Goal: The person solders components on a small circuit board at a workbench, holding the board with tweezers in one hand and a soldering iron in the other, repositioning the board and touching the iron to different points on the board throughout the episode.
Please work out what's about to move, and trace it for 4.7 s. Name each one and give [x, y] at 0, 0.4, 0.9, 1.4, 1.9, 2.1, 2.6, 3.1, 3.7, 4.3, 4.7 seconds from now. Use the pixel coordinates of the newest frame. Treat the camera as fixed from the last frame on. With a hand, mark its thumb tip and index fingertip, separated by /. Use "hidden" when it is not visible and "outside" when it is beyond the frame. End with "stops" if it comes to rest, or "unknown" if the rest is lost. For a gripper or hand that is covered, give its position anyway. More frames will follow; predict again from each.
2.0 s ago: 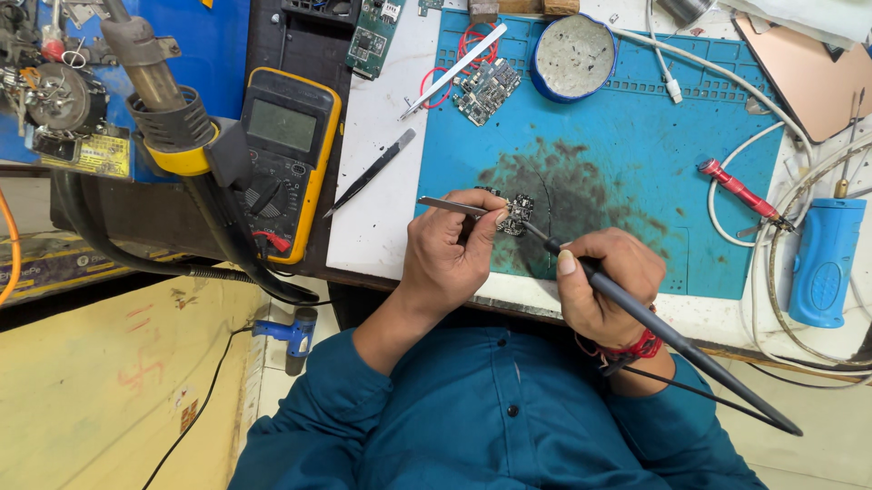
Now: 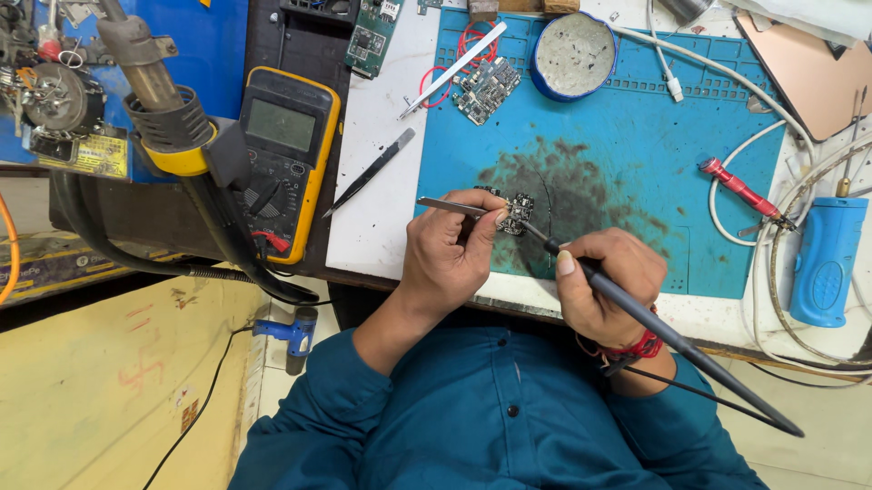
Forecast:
dark grey soldering iron: [610, 289] [610, 289] [609, 289] [608, 289] [608, 289] [608, 290] [610, 289] [611, 289] [614, 289] [614, 288] [553, 258]
flat metal tweezers: [461, 207] [461, 207] [461, 207] [460, 207] [459, 208] [460, 208] [463, 207] [463, 208] [463, 208] [463, 207] [411, 196]
left hand: [500, 209]/[497, 203] [501, 210]/[498, 203] [501, 209]/[497, 203] [499, 209]/[497, 202] [499, 209]/[497, 202] [500, 209]/[496, 202] [501, 210]/[499, 205] [503, 211]/[498, 206] [503, 212]/[500, 205] [502, 209]/[498, 202] [463, 196]/[459, 182]
right hand: [562, 248]/[571, 254] [561, 249]/[569, 252] [562, 248]/[570, 252] [560, 249]/[569, 252] [562, 249]/[571, 254] [562, 249]/[571, 253] [564, 248]/[572, 253] [565, 249]/[574, 253] [566, 248]/[575, 252] [569, 247]/[578, 254] [534, 242]/[538, 203]

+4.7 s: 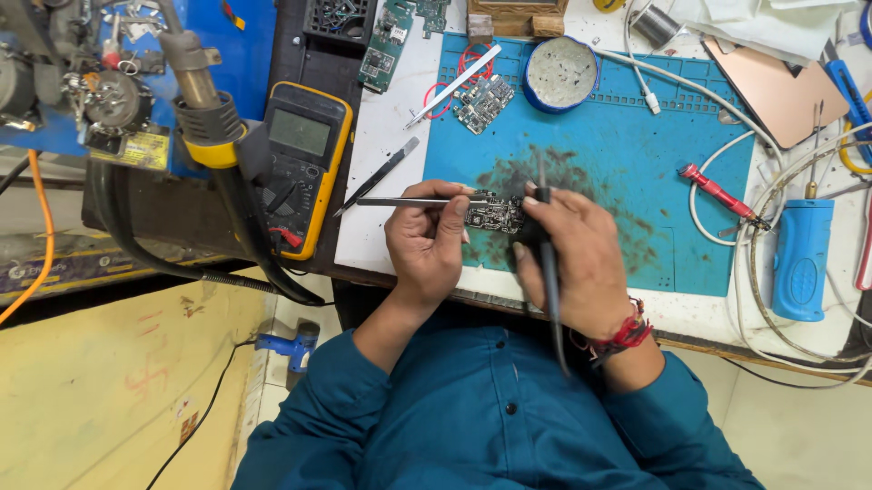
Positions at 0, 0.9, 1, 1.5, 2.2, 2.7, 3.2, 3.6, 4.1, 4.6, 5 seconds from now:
dark grey soldering iron: [548, 259] [545, 252] [563, 255] [597, 298] [583, 297] stops
flat metal tweezers: [416, 201] [440, 227] [445, 226] [462, 240] [459, 239] stops
left hand: [464, 201]/[459, 189] [481, 224]/[474, 211] [485, 223]/[479, 211] [496, 235]/[489, 227] stops
right hand: [529, 245]/[532, 207] [525, 234]/[533, 206] [532, 248]/[564, 209] [556, 264]/[564, 263] [542, 262]/[549, 261] stops

